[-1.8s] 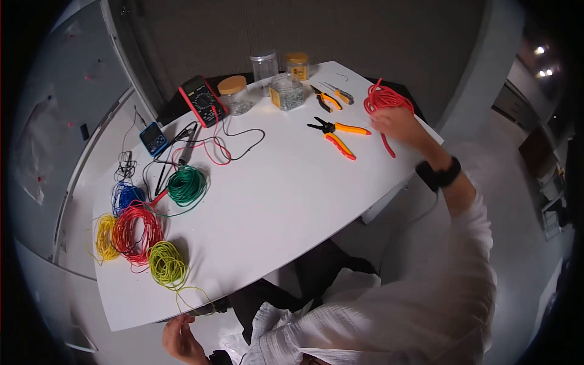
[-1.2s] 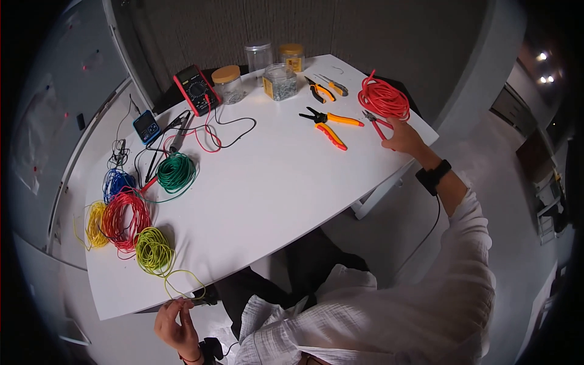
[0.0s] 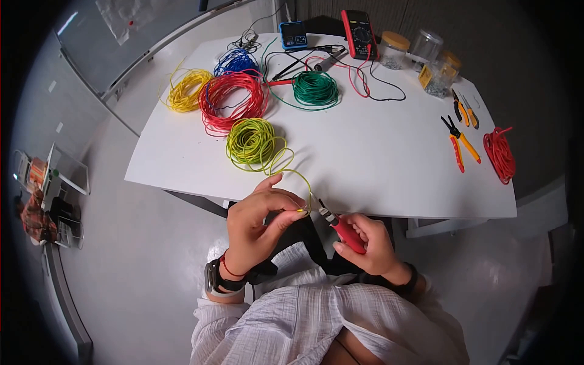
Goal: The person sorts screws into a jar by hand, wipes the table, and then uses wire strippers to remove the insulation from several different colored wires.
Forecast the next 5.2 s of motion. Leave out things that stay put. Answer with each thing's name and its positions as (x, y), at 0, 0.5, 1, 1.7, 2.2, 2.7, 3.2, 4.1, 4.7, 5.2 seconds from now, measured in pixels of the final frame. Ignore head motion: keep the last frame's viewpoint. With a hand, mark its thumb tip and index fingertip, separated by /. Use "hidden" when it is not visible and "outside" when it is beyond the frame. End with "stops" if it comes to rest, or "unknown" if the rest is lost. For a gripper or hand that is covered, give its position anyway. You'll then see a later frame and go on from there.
red-handled cutting pliers: (340, 227) (333, 230) (334, 236) (345, 233) (345, 235) (343, 237) (344, 239) stops
left hand: (297, 211)/(294, 208) (294, 214)/(296, 207) (295, 225)/(283, 214) (298, 219)/(294, 213) (309, 215)/(305, 204) (310, 218)/(305, 210) (311, 222)/(307, 214) (312, 230)/(310, 221) stops
right hand: (336, 248)/(340, 221) (330, 255)/(331, 226) (331, 260)/(333, 228) (342, 260)/(342, 234) (341, 263)/(339, 233) (344, 256)/(349, 226) (346, 255)/(352, 225) (339, 272)/(341, 241) (340, 270)/(343, 237) (339, 267)/(343, 232)

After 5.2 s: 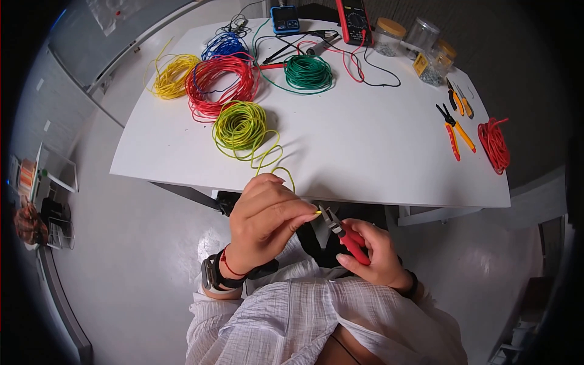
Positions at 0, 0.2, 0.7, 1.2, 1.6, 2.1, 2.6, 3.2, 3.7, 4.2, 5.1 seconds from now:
red-handled cutting pliers: (342, 233) (342, 233) (344, 235) (343, 239) (343, 239) (337, 248) (339, 242) (347, 232) (352, 251) (369, 244) (366, 237)
lime-green wire coil: (241, 128) (241, 128) (241, 128) (242, 128) (241, 128) (239, 128) (235, 137) (234, 139) (244, 140) stops
left hand: (313, 219)/(310, 208) (313, 219)/(309, 210) (312, 221)/(310, 212) (313, 225)/(311, 216) (314, 226)/(312, 217) (307, 234)/(311, 227) (315, 232)/(323, 225) (318, 229)/(326, 220) (251, 178)/(253, 168) (163, 105)/(167, 97) (201, 110)/(202, 101)
right hand: (338, 259)/(341, 222) (337, 259)/(342, 223) (341, 268)/(338, 244) (339, 266)/(342, 232) (340, 266)/(343, 235) (339, 271)/(335, 255) (345, 264)/(336, 262) (348, 253)/(340, 253) (355, 271)/(349, 259) (366, 270)/(360, 258) (362, 262)/(366, 252)

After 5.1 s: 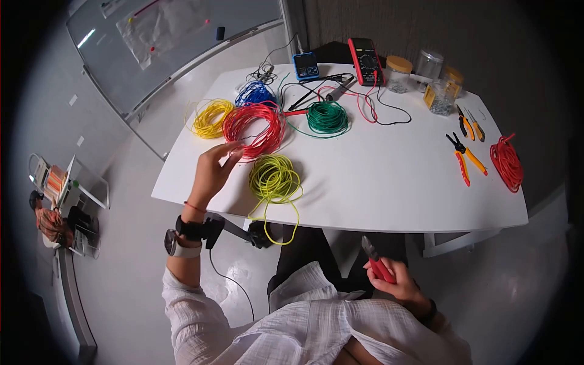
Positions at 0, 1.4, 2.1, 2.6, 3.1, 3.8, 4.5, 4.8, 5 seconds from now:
red-handled cutting pliers: (376, 261) (272, 240) (283, 253) (268, 251) (268, 251) (269, 248) stops
large red wire coil: (253, 131) (247, 132) (247, 132) (243, 139) stops
left hand: (237, 152)/(237, 144) (238, 218)/(236, 213) (237, 237)/(238, 235) (243, 235)/(241, 234) (245, 234)/(242, 233) stops
right hand: (371, 283)/(376, 275) (271, 262)/(280, 240) (292, 271)/(290, 268) (272, 262)/(273, 271) (271, 264)/(273, 271) (268, 261)/(276, 271) (268, 260)/(276, 268) stops

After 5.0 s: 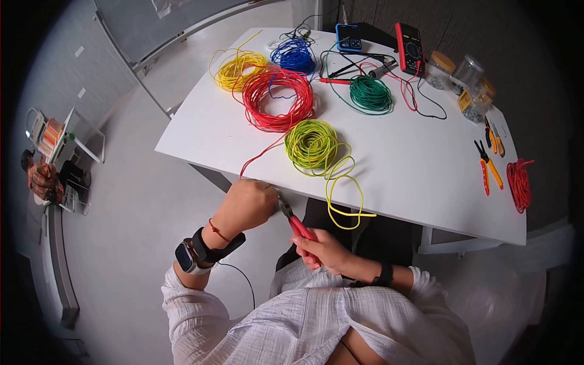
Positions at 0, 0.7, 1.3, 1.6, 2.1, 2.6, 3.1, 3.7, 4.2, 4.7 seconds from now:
red-handled cutting pliers: (294, 222) (339, 248) (373, 252) (457, 255) (341, 56) (331, 66) (331, 70) (328, 71) (327, 73) (328, 78)
left hand: (269, 202)/(269, 203) (211, 125)/(207, 111) (252, 46)/(251, 42) (251, 52)/(251, 50) (281, 46)/(283, 46) (286, 55)/(292, 55) (289, 57)/(294, 57) (291, 58)/(296, 60) (291, 60)/(295, 63) unknown
right hand: (294, 238)/(297, 244) (345, 266)/(338, 261) (375, 272)/(370, 262) (458, 272)/(438, 255) (349, 88)/(350, 62) (337, 96)/(335, 79) (338, 100)/(332, 89) (337, 102)/(337, 96) stops

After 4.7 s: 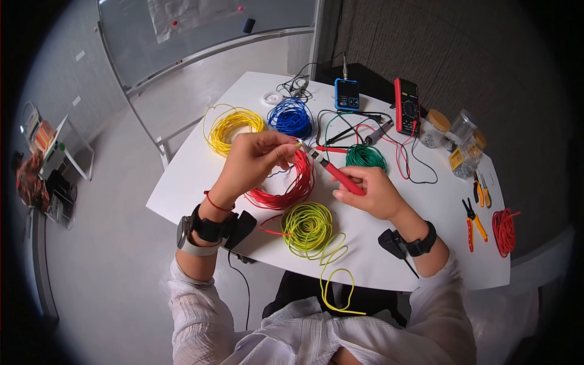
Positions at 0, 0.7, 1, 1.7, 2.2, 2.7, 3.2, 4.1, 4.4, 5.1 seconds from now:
red-handled cutting pliers: (329, 167) (350, 155) (377, 140) (502, 175) (460, 229) (459, 235) (459, 235) (459, 235) (459, 235) (453, 219)
right hand: (335, 197)/(333, 179) (345, 183)/(342, 161) (361, 169)/(355, 154) (454, 193)/(454, 161) (450, 227)/(459, 213) (433, 198)/(433, 194) (448, 217)/(448, 217) (483, 282)/(479, 286) (471, 250)/(472, 257) (450, 228)/(458, 210)

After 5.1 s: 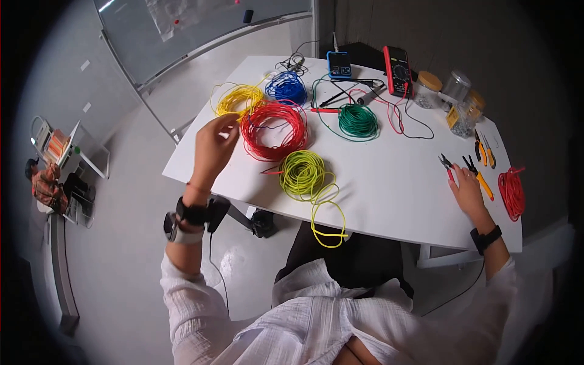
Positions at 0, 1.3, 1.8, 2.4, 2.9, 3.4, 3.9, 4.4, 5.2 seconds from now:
red-handled cutting pliers: (451, 171) (430, 146) (322, 123) (318, 133) (320, 136) (320, 136) (322, 137) stops
left hand: (237, 129)/(237, 121) (252, 131)/(255, 127) (280, 123)/(283, 120) (284, 127)/(287, 125) (287, 127)/(289, 123) (287, 129)/(290, 124) (289, 129)/(291, 126) stops
right hand: (451, 183)/(457, 165) (428, 169)/(418, 154) (323, 145)/(330, 126) (317, 153)/(321, 144) (318, 155)/(323, 144) (319, 156)/(324, 145) (323, 156)/(328, 146) (326, 157)/(330, 147) (328, 158)/(330, 150)

